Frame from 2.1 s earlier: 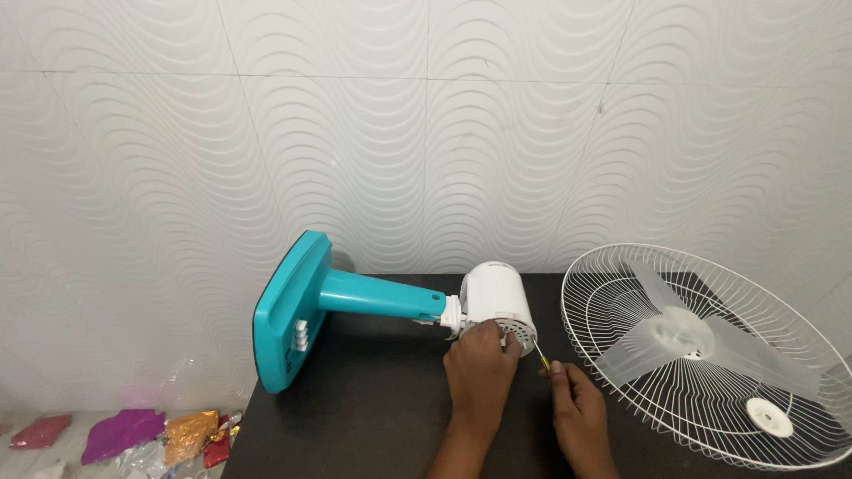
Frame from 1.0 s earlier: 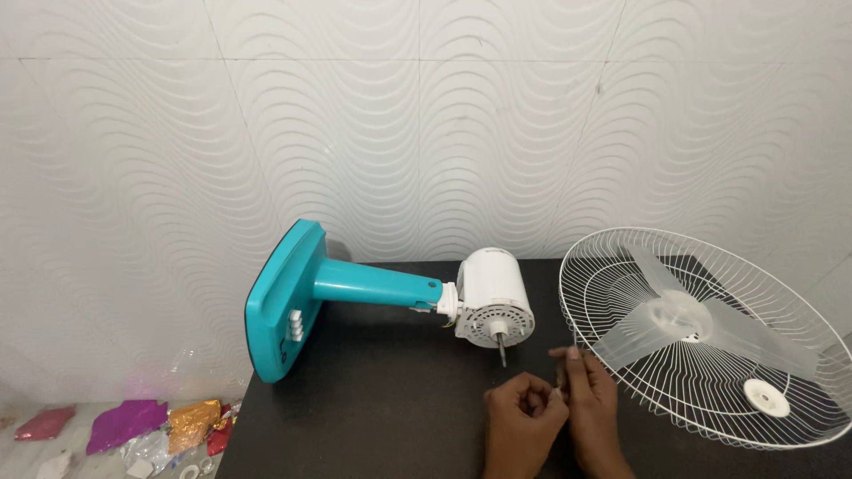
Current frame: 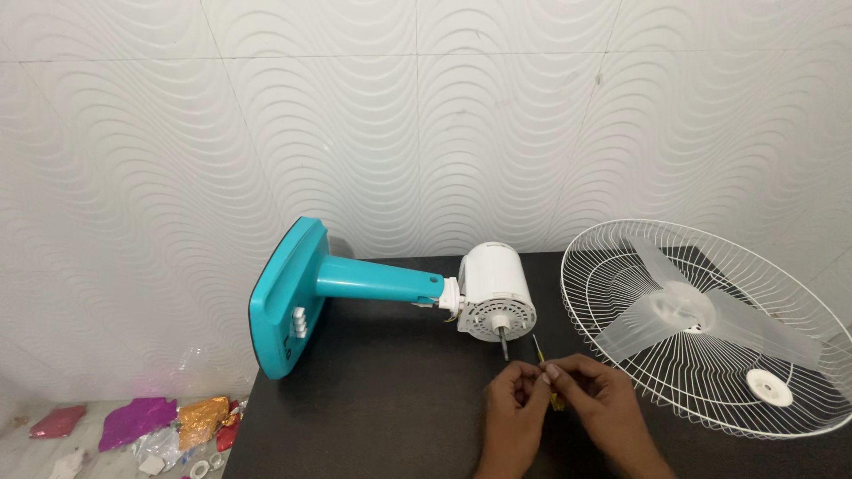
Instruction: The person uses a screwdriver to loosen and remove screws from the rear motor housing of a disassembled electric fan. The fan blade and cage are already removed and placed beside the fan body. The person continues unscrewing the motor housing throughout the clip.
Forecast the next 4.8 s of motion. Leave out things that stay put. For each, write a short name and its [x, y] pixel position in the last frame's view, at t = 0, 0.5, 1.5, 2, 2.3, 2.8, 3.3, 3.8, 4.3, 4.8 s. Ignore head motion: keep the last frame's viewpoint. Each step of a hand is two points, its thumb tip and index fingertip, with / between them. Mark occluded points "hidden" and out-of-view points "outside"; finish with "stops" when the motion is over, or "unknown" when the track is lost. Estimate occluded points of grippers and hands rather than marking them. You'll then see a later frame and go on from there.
yellow-handled screwdriver: [545, 365] [545, 364] [545, 364] [545, 364] [542, 370] [540, 371] [538, 369] [531, 359] stops
small metal screw: [543, 369] [589, 328] hidden hidden hidden hidden hidden hidden hidden hidden
left hand: [549, 371]/[548, 382] [567, 389]/[569, 386] [581, 408]/[580, 393] [553, 407]/[541, 403] [480, 359]/[461, 353] [462, 331]/[470, 280] [470, 338]/[485, 289] [481, 341]/[476, 284] [478, 339]/[480, 289] [486, 333]/[480, 277]
right hand: [551, 372]/[541, 366] [597, 336]/[595, 332] [597, 322]/[591, 321] [543, 370]/[547, 351] [543, 382]/[543, 355] [546, 373]/[542, 359] [533, 375]/[537, 364] [542, 366]/[536, 363] [533, 369]/[530, 356] [536, 365]/[532, 356]

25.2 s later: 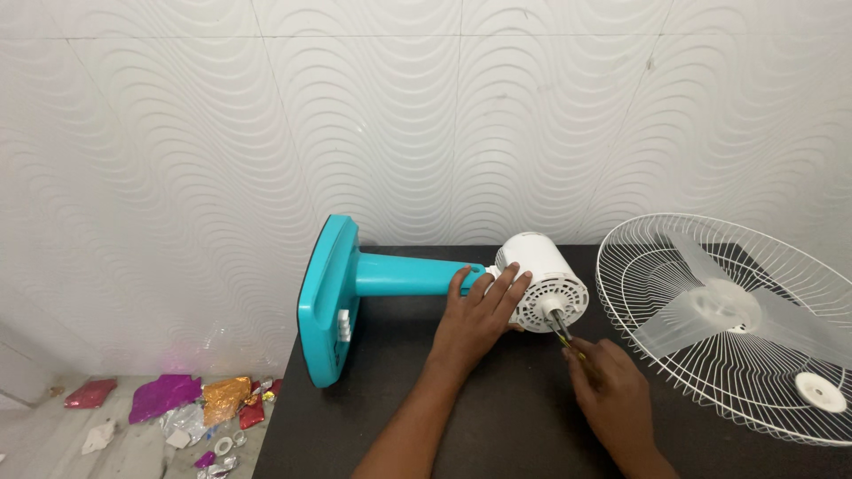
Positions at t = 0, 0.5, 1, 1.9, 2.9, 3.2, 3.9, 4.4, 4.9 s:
yellow-handled screwdriver: [571, 347] [584, 352] [567, 336] [567, 335] [564, 325] stops
right hand: [569, 357]/[574, 341] [571, 365]/[578, 348] [550, 332]/[564, 326] [547, 326]/[558, 324] [544, 320]/[554, 316] stops

